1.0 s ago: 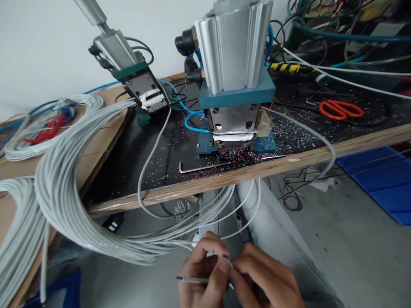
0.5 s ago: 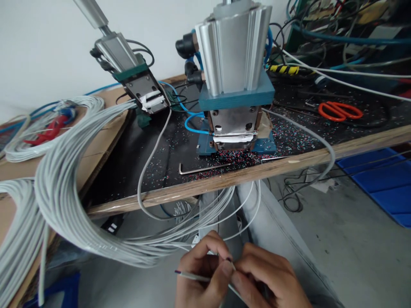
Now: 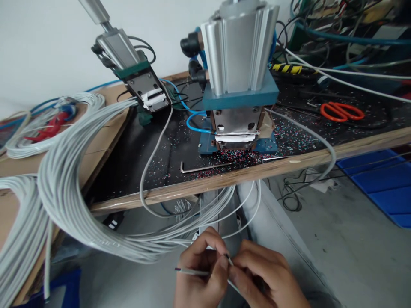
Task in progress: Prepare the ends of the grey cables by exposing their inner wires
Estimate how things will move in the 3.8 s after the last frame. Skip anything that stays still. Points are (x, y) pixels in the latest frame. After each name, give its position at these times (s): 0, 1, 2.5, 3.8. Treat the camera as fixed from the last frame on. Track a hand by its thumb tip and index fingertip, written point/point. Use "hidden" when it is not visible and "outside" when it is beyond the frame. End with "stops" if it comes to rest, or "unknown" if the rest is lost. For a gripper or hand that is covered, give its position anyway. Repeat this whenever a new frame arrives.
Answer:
grey cable with stripped ends: (196, 273) (201, 283) (206, 287) (206, 281)
left hand: (225, 250)/(225, 260) (234, 252)/(235, 266) (240, 257)/(238, 265) (242, 253)/(238, 264)
right hand: (230, 268)/(235, 289) (242, 266)/(241, 284) (245, 269)/(238, 262) (242, 270)/(250, 291)

